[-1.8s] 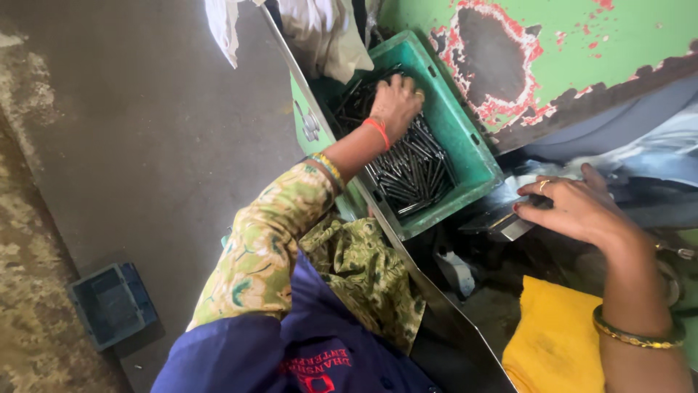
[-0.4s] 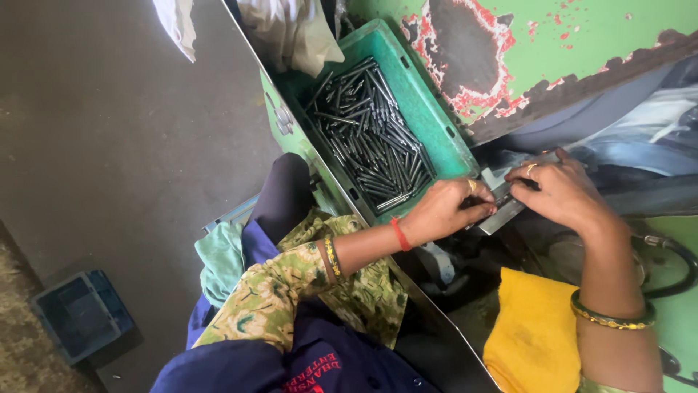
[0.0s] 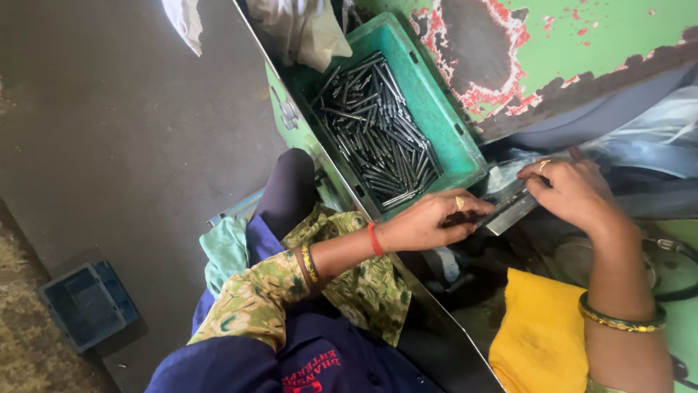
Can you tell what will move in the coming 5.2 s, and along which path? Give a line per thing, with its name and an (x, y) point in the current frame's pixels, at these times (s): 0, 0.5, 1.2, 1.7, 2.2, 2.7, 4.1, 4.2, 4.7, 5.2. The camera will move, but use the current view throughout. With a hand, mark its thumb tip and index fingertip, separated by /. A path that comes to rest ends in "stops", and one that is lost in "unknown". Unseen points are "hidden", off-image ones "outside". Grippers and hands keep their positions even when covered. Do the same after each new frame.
slim steel rod: hidden hidden hidden hidden (415, 152) (476, 187) (519, 206) (514, 200) hidden hidden
left hand: (470, 230)/(490, 211) (483, 218)/(488, 210) (373, 139)/(374, 134) (361, 123)/(360, 121) (414, 159)/(415, 151) (459, 196)/(477, 182) (497, 219)/(506, 205) (495, 213)/(497, 194) (474, 177)/(487, 165) (400, 141)/(399, 136)
right hand: (530, 182)/(524, 175) (507, 208)/(507, 181) (503, 204)/(503, 187) (514, 196)/(517, 183) (519, 193)/(521, 181) (529, 188)/(529, 175) (539, 175)/(529, 167) (535, 172)/(525, 164) (508, 200)/(512, 183) (521, 194)/(522, 182)

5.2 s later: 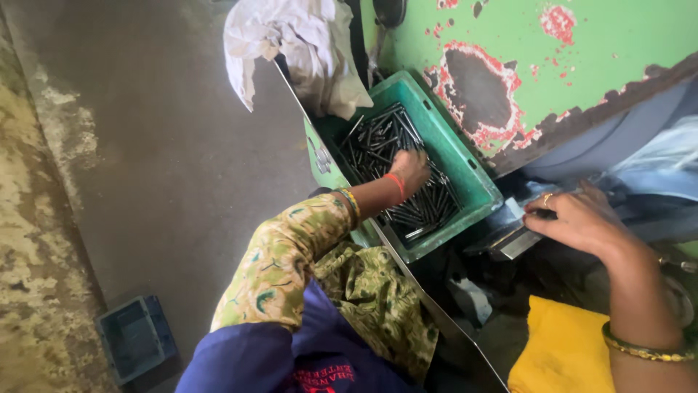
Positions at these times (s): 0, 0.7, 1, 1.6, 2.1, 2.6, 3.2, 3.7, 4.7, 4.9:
slim steel rod: hidden hidden (450, 186) (513, 228) hidden hidden hidden hidden hidden hidden
left hand: (415, 178)/(415, 174) (421, 173)/(418, 174) (444, 187)/(439, 183) (483, 250)/(506, 228) (488, 241)/(496, 209) (405, 188)/(404, 187) (410, 177)/(413, 176) (472, 213)/(480, 203) (496, 238)/(499, 200) (478, 212)/(487, 185)
right hand: (529, 224)/(530, 213) (535, 217)/(537, 210) (533, 212)/(532, 208) (534, 208)/(525, 205) (499, 247)/(496, 220) (511, 232)/(516, 217) (515, 223)/(519, 213) (522, 216)/(520, 211) (496, 250)/(501, 224) (505, 243)/(511, 219)

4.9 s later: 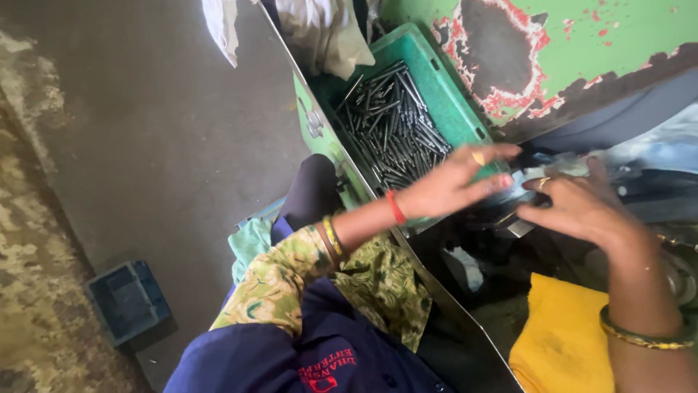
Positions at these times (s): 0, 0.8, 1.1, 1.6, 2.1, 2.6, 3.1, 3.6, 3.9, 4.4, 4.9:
slim steel rod: hidden hidden hidden (479, 175) (525, 207) hidden hidden hidden hidden hidden hidden
slim steel rod: hidden hidden hidden hidden hidden hidden hidden hidden (453, 174) (516, 206) (526, 205)
left hand: (498, 183)/(509, 152) (429, 170)/(426, 169) (429, 169)/(427, 168) (462, 172)/(466, 166) (499, 227)/(519, 208) (506, 213)/(520, 195) (398, 146)/(402, 139) (394, 151)/(393, 139) (437, 178)/(447, 168) (489, 216)/(507, 201) (498, 222)/(510, 207)
right hand: (521, 214)/(528, 188) (536, 202)/(540, 181) (539, 197)/(542, 181) (542, 190)/(540, 180) (548, 183)/(540, 174) (520, 221)/(530, 191) (520, 216)/(530, 186) (538, 201)/(545, 183) (539, 196)/(543, 183) (544, 187)/(542, 182) (549, 180)/(539, 173)

